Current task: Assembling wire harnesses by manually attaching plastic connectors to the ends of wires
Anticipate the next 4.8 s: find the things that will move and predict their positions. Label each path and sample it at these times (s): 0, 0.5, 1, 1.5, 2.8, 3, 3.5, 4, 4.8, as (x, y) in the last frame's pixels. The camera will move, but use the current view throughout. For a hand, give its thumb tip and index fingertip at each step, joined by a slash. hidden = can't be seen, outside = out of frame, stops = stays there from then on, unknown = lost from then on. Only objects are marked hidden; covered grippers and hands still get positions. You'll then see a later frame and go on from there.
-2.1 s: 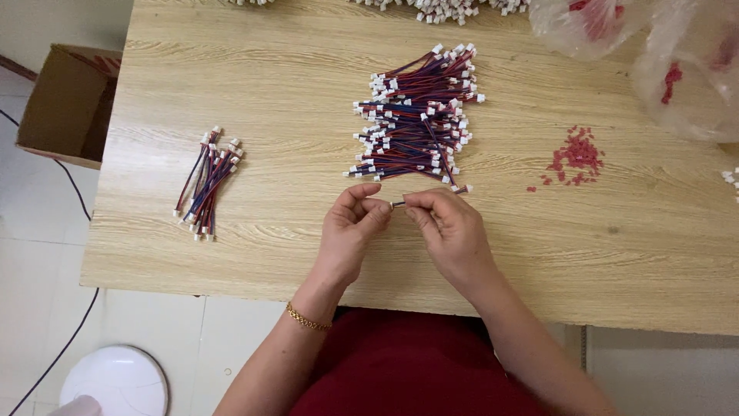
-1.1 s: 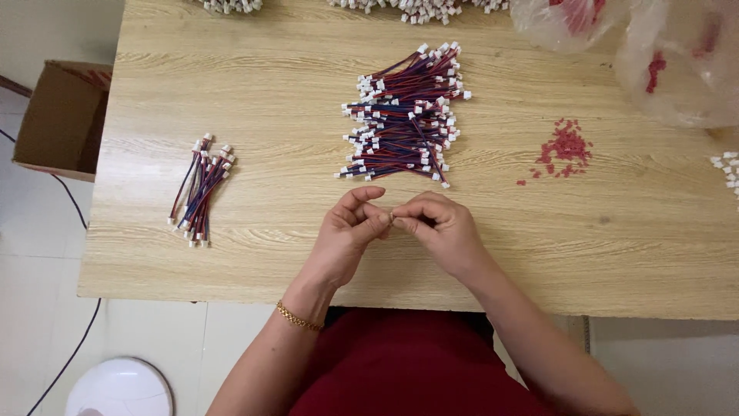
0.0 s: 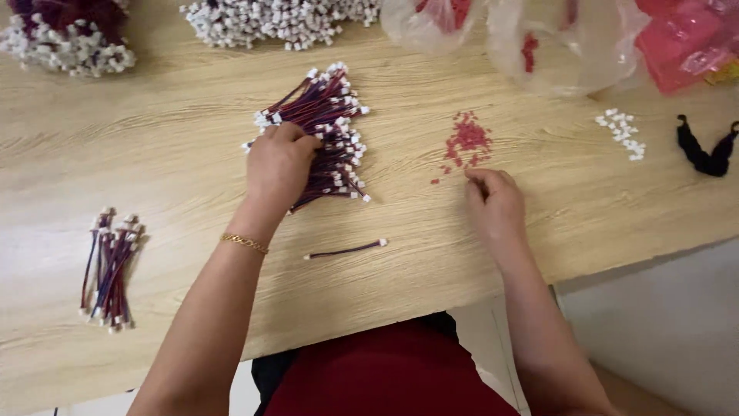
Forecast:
short red and blue wire with white connectors: hidden (337, 171) (325, 174) (346, 195) (355, 218) (354, 220) (353, 231) (329, 245) (344, 246)
left hand: (311, 151)/(315, 146) (307, 161)/(311, 154) (278, 189)/(277, 180) (286, 219)/(288, 206) (302, 234)/(291, 212) (298, 234)/(287, 211) (310, 248)/(303, 225) (277, 176)/(274, 166) (248, 187)/(250, 180)
right hand: (470, 185)/(468, 175) (441, 170)/(443, 165) (439, 163)/(441, 152) (311, 223)/(305, 214) (302, 242)/(300, 231) (304, 241)/(299, 234) (315, 252)/(305, 247) (318, 253)/(311, 248) (457, 180)/(448, 175)

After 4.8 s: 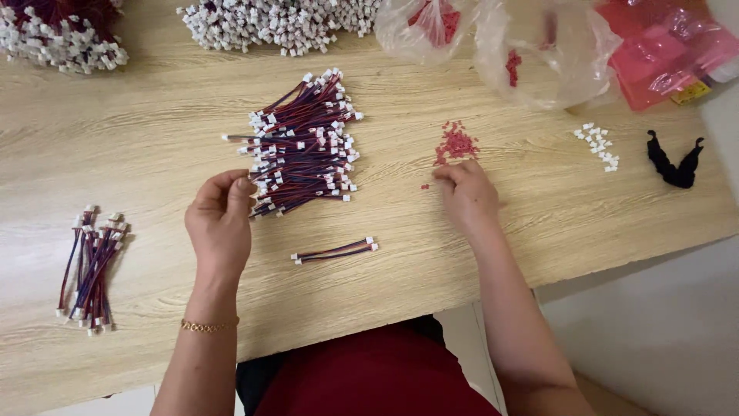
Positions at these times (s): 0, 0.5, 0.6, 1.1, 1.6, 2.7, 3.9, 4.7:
short red and blue wire with white connectors: (289, 176) (306, 196) (309, 199) (313, 199) (319, 211) (313, 228) (329, 232) (335, 231)
left hand: (242, 181)/(244, 175) (262, 210)/(262, 201) (265, 216)/(265, 207) (275, 220)/(274, 211) (279, 225)/(282, 216) (292, 234)/(284, 215) (292, 235)/(286, 213) (297, 238)/(294, 217)
right hand: (446, 183)/(437, 178) (430, 184)/(430, 175) (431, 185)/(430, 177) (426, 185)/(430, 178) (429, 172)/(430, 170) (295, 232)/(293, 230) (294, 243)/(291, 233) (301, 245)/(300, 237)

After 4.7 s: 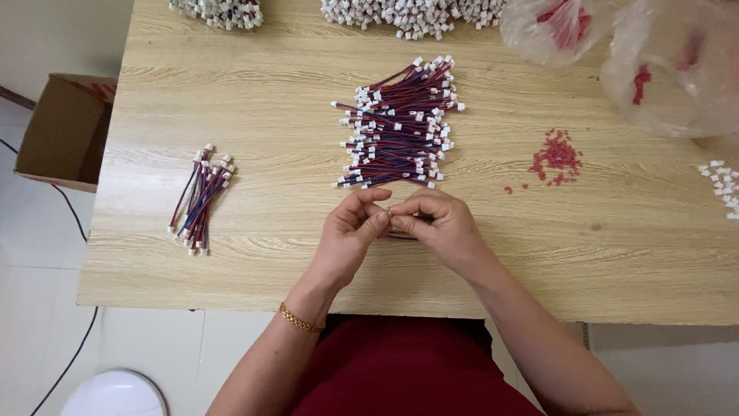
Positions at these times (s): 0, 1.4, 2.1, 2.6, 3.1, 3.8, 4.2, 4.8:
short red and blue wire with white connectors: (420, 216) (405, 232) stops
short red and blue wire with white connectors: (367, 113) (367, 113) (363, 115) (371, 122) (399, 179) (411, 196) (420, 206) (424, 211)
left hand: (387, 214)/(387, 194) (347, 192)/(353, 180) (331, 110)/(333, 107) (334, 140)/(327, 131) (362, 181)/(363, 171) (381, 196)/(378, 181) (387, 204)/(381, 184) (387, 205)/(385, 183)
right hand: (391, 221)/(392, 213) (513, 194)/(517, 194) (518, 197)/(521, 189) (509, 194)/(512, 188) (515, 189)/(514, 186) (400, 199)/(397, 190) (395, 207)/(394, 197) (394, 210)/(395, 202)

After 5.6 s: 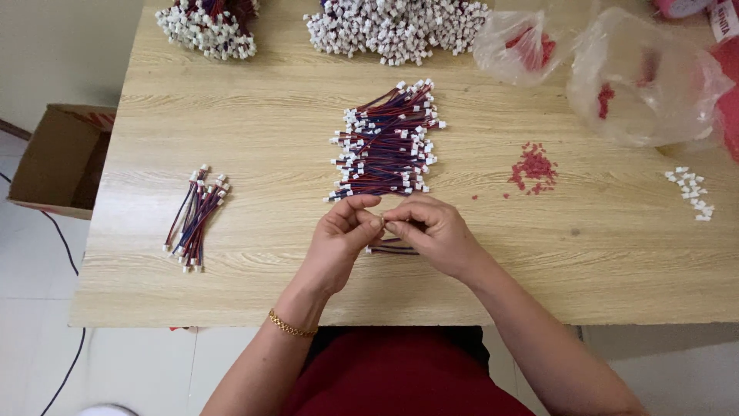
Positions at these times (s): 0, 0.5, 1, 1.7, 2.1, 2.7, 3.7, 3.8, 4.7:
short red and blue wire with white connectors: (413, 224) (400, 231) (390, 242) stops
short red and blue wire with white connectors: hidden hidden hidden (386, 144) (393, 189) (391, 227) (404, 221) (411, 218) (412, 236)
left hand: (380, 222)/(377, 201) (374, 233)/(374, 214) (363, 171)/(355, 161) (356, 146)/(352, 141) (360, 202)/(358, 190) (363, 241)/(368, 231) (380, 230)/(379, 222) (382, 222)/(381, 213) (378, 233)/(373, 213)
right hand: (391, 223)/(386, 218) (378, 237)/(373, 228) (432, 233)/(424, 220) (496, 198)/(498, 195) (480, 196)/(484, 196) (533, 195)/(531, 188) (484, 203)/(488, 192) (445, 220)/(449, 206) (384, 238)/(386, 229)

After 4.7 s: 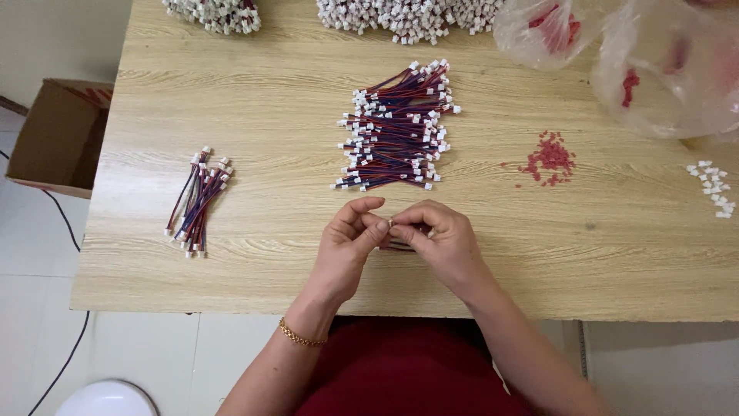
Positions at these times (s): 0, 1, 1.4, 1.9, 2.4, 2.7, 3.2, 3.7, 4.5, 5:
short red and blue wire with white connectors: (420, 228) (399, 224) stops
short red and blue wire with white connectors: hidden hidden hidden hidden (391, 112) (391, 148) (405, 192) (425, 190) (408, 202) (422, 212)
left hand: (385, 224)/(380, 202) (376, 227)/(379, 210) (339, 163)/(337, 153) (361, 120)/(361, 113) (356, 115)/(363, 109) (353, 154)/(362, 147) (374, 197)/(380, 183) (381, 199)/(384, 188) (389, 207)/(381, 187) (389, 209)/(384, 189)
right hand: (391, 229)/(393, 220) (441, 214)/(431, 194) (505, 169)/(509, 167) (511, 169)/(513, 162) (495, 161)/(502, 164) (472, 177)/(482, 172) (417, 199)/(413, 188) (409, 210)/(404, 200) (397, 201)/(399, 199) (395, 210)/(400, 205)

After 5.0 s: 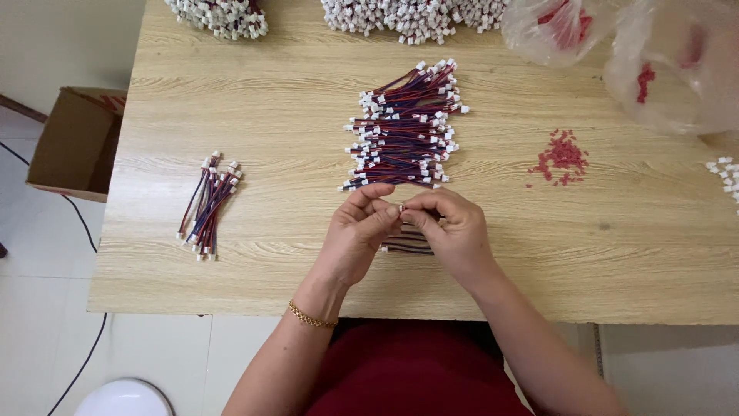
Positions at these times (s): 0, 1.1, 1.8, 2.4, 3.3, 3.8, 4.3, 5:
short red and blue wire with white connectors: hidden hidden (388, 126) (383, 160) (396, 161) (422, 207) (430, 214) (402, 219)
left hand: (395, 210)/(390, 191) (400, 223)/(396, 204) (355, 135)/(357, 127) (346, 161)/(346, 154) (360, 184)/(360, 173) (395, 206)/(388, 185) (397, 211)/(392, 191) (383, 219)/(387, 210)
right hand: (402, 211)/(406, 206) (404, 231)/(401, 222) (536, 196)/(539, 186) (517, 194)/(522, 190) (428, 204)/(428, 193) (403, 210)/(401, 204) (402, 214)/(404, 207) (411, 213)/(406, 206)

